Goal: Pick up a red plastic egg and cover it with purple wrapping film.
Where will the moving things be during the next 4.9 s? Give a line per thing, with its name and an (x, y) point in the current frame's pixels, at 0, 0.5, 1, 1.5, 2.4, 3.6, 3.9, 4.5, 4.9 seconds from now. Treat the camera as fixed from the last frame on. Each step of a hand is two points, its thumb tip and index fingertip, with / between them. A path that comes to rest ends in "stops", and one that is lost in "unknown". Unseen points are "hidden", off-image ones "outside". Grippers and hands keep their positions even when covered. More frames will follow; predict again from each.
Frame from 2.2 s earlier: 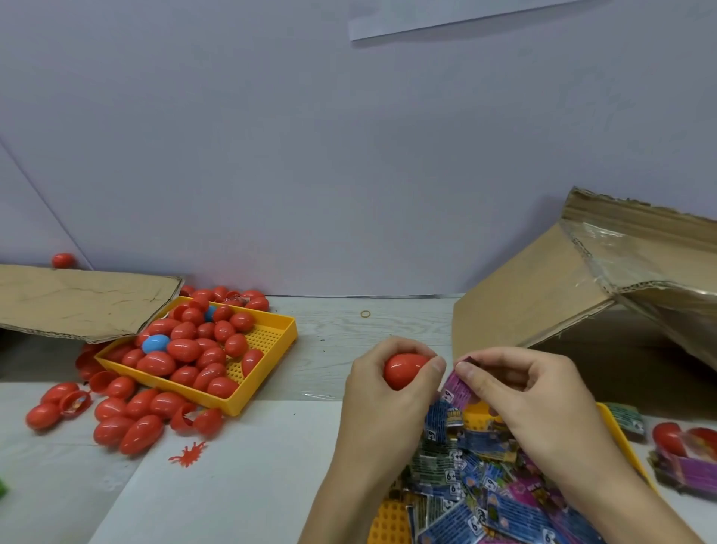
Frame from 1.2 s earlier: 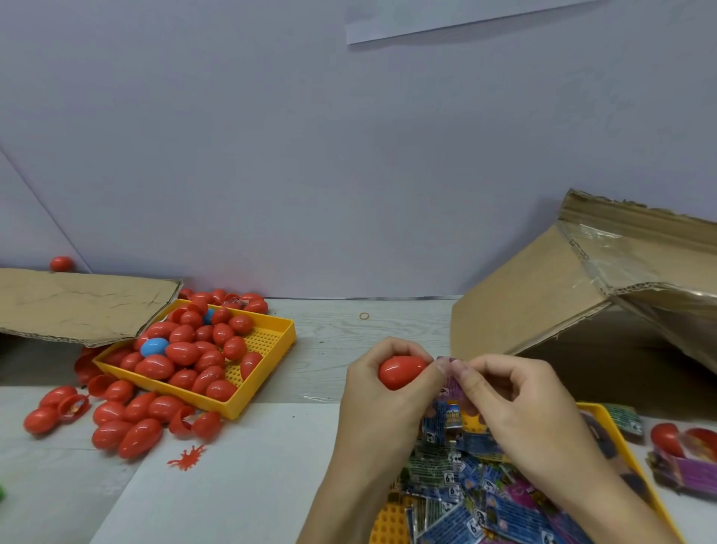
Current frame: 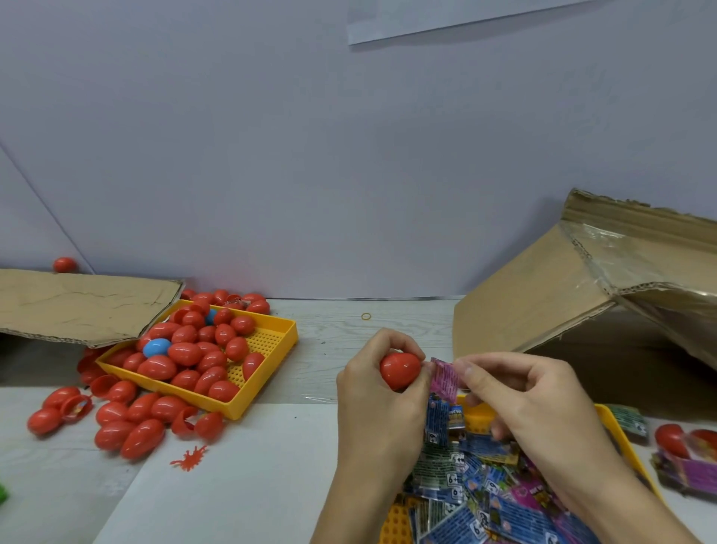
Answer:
red plastic egg: (400, 370) (400, 369) (416, 374) (412, 370) (402, 369) (424, 352) (423, 348) stops
purple wrapping film sleeve: (445, 380) (448, 378) (452, 393) (467, 373) (450, 375) (477, 353) stops
left hand: (438, 362)/(426, 364) (435, 361)/(428, 361) (446, 363)/(443, 363) (456, 361)/(441, 358) (439, 361)/(433, 362) (443, 361)/(431, 328) (446, 361)/(430, 326) (443, 364)/(412, 323) (459, 354)/(443, 309)
right hand: (463, 364)/(450, 361) (457, 374)/(452, 335) (454, 360)/(439, 400) (470, 350)/(458, 378) (466, 370)/(444, 362) (486, 344)/(475, 347) stops

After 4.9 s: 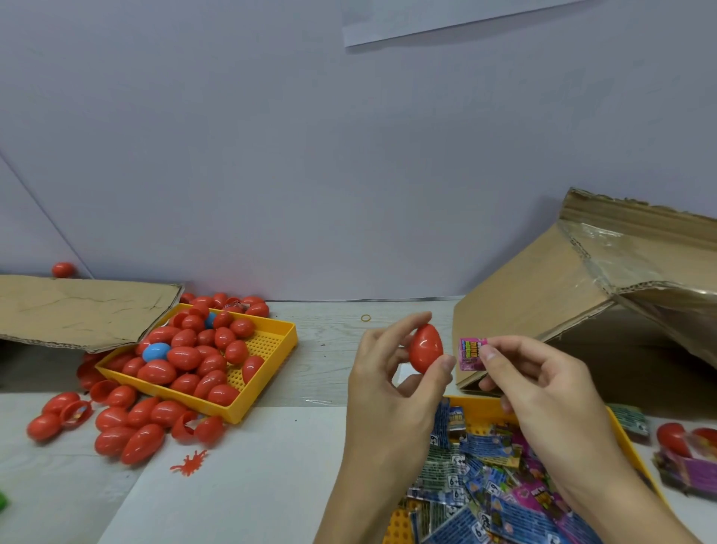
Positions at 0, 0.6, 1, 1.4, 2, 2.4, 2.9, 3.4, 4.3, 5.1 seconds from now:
red plastic egg: (426, 349) (443, 361) (435, 348) (433, 358) (440, 359) (437, 361) (447, 361) (451, 362) (448, 367) (444, 356)
purple wrapping film sleeve: (473, 353) (474, 352) (476, 351) (476, 348) (464, 354) (453, 352) (467, 359) (469, 357) (462, 364) (453, 348)
left hand: (458, 355)/(441, 310) (487, 373)/(457, 337) (466, 355)/(449, 318) (442, 357)/(431, 324) (440, 351)/(440, 341) (454, 361)/(432, 341) (471, 364)/(452, 348) (473, 373)/(454, 349) (472, 378)/(460, 347) (474, 351)/(457, 347)
right hand: (481, 346)/(470, 347) (484, 345)/(471, 347) (485, 343)/(474, 340) (487, 343)/(475, 343) (478, 351)/(466, 339) (459, 367)/(453, 351) (480, 354)/(466, 348) (487, 348)/(462, 336) (476, 358)/(456, 350) (441, 387)/(450, 332)

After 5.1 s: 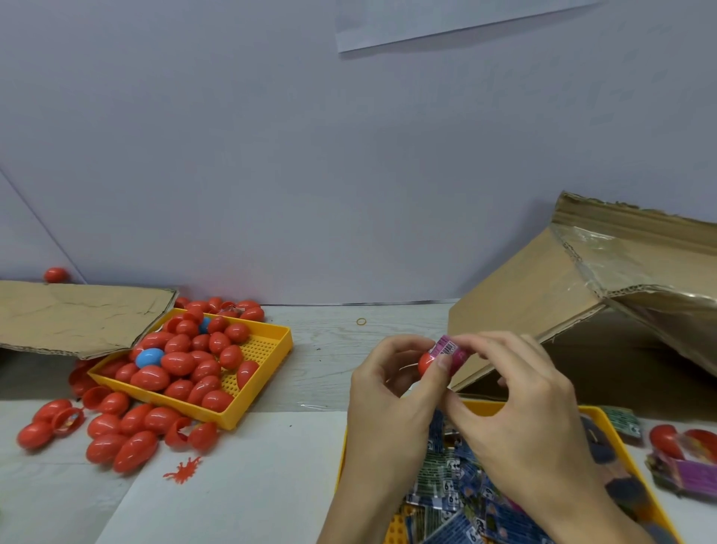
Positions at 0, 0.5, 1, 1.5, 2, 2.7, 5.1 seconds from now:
red plastic egg: (438, 360) (433, 366) (435, 365) (434, 369) (438, 369) (449, 370) hidden
purple wrapping film sleeve: (447, 352) (437, 357) (439, 357) (436, 361) (439, 361) (451, 367) hidden
left hand: (467, 355)/(451, 351) (455, 352)/(441, 344) (454, 359)/(464, 366) (455, 360)/(467, 380) (417, 337)/(463, 365) (436, 345)/(477, 367) (494, 240)/(504, 250)
right hand: (435, 391)/(444, 336) (429, 401)/(435, 344) (436, 399)/(438, 341) (433, 404)/(431, 340) (424, 399)/(430, 332) (438, 390)/(432, 337) (451, 375)/(438, 366)

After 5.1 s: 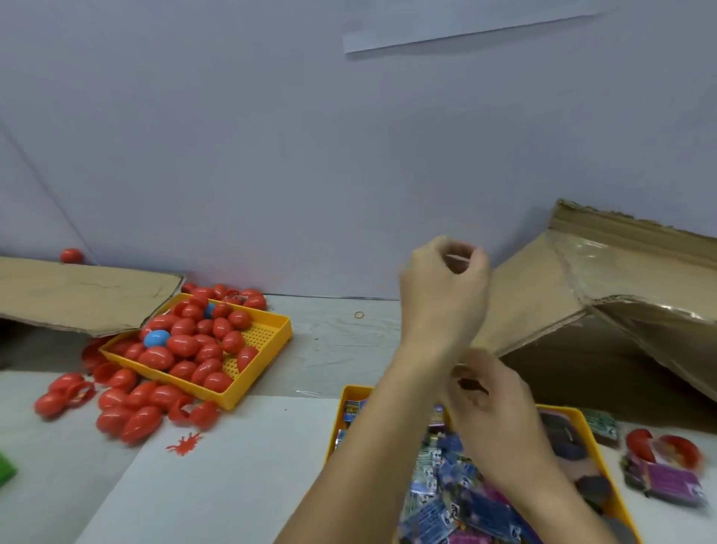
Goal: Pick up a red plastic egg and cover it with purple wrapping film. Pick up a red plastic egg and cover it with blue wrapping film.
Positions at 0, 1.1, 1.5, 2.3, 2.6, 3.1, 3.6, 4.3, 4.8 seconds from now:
red plastic egg: (247, 358) hidden hidden hidden (369, 307) (409, 373) (400, 359) (416, 354) (411, 361)
left hand: (483, 245)/(491, 255) (249, 348)/(244, 343) (241, 328)/(247, 317) (245, 310)/(243, 315) (378, 284)/(375, 290) (410, 367)/(426, 348) (441, 363)/(418, 337) (433, 355)/(435, 331) (426, 353)/(431, 344)
right hand: (436, 371)/(423, 361) (439, 370)/(423, 357) (443, 370)/(426, 358) (442, 370)/(425, 359) (444, 365)/(428, 352) (437, 367)/(421, 353) (419, 385)/(410, 335) (425, 371)/(425, 331) (422, 380)/(417, 339)

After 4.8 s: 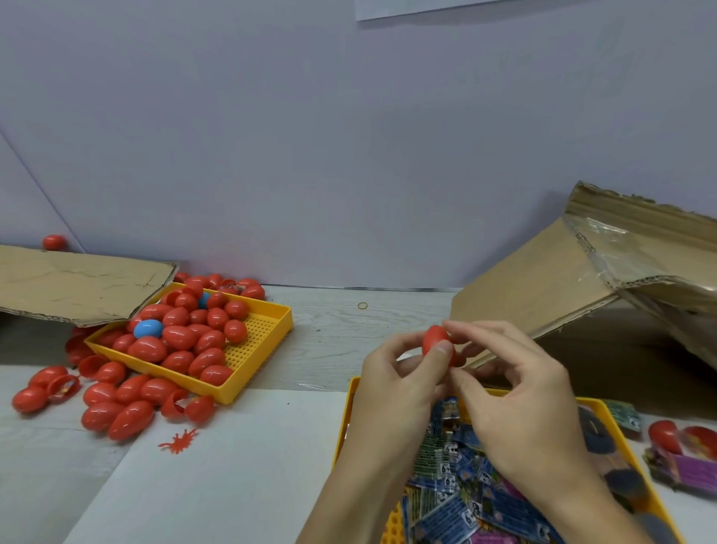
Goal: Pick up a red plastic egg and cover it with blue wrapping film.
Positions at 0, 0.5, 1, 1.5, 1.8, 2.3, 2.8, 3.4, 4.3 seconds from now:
red plastic egg: (438, 347) (433, 351) (376, 337) (348, 330) (379, 333) (377, 333) (367, 338) (393, 356) (390, 355)
blue wrapping film sleeve: (433, 408) (433, 408) (433, 408) (433, 408) (432, 410) (427, 400) (447, 367) (449, 361) (440, 368)
left hand: (445, 341)/(448, 332) (428, 350)/(464, 349) (379, 327)/(406, 332) (365, 322)/(358, 318) (395, 325)/(382, 321) (389, 321)/(386, 320) (392, 334)/(398, 353) (440, 345)/(443, 360) (442, 338)/(430, 370)
right hand: (441, 369)/(438, 324) (430, 377)/(433, 325) (452, 342)/(447, 308) (422, 383)/(414, 353) (422, 387)/(423, 388) (440, 380)/(418, 380) (454, 360)/(436, 341) (461, 347)/(452, 325) (448, 364)/(443, 353)

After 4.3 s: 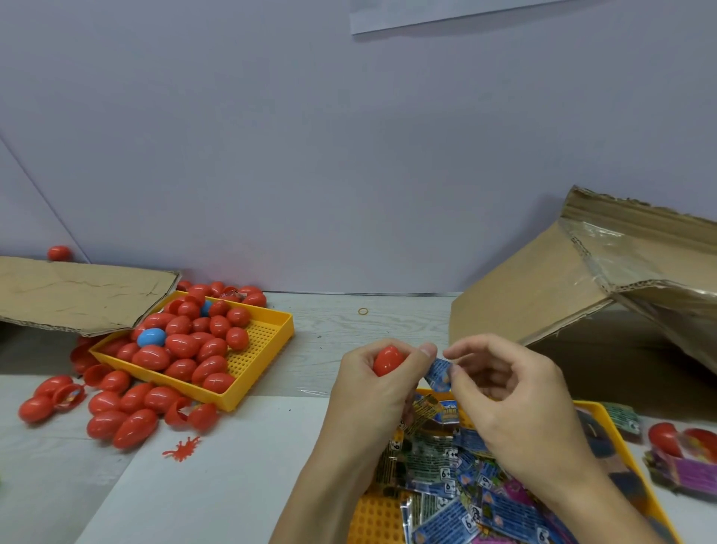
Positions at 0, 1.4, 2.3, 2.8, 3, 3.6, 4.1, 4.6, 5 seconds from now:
red plastic egg: (389, 361) (393, 365) (388, 362) (401, 358) (408, 348) (426, 357) (425, 356) (436, 360) (440, 359)
blue wrapping film sleeve: (438, 374) (435, 360) (435, 362) (456, 353) (459, 352) (458, 349) (442, 351) (452, 358) (456, 357)
left hand: (439, 344)/(428, 376) (440, 348)/(435, 362) (428, 342)/(433, 347) (407, 348)/(411, 350) (404, 334)/(422, 341) (428, 348)/(437, 337) (443, 353)/(432, 339) (457, 371)/(441, 343) (455, 364)/(446, 344)
right hand: (446, 370)/(441, 358) (445, 359)/(433, 363) (450, 365)/(442, 352) (465, 348)/(461, 342) (468, 345)/(463, 341) (467, 345)/(463, 338) (452, 360)/(449, 346) (466, 350)/(455, 344) (474, 347)/(457, 337)

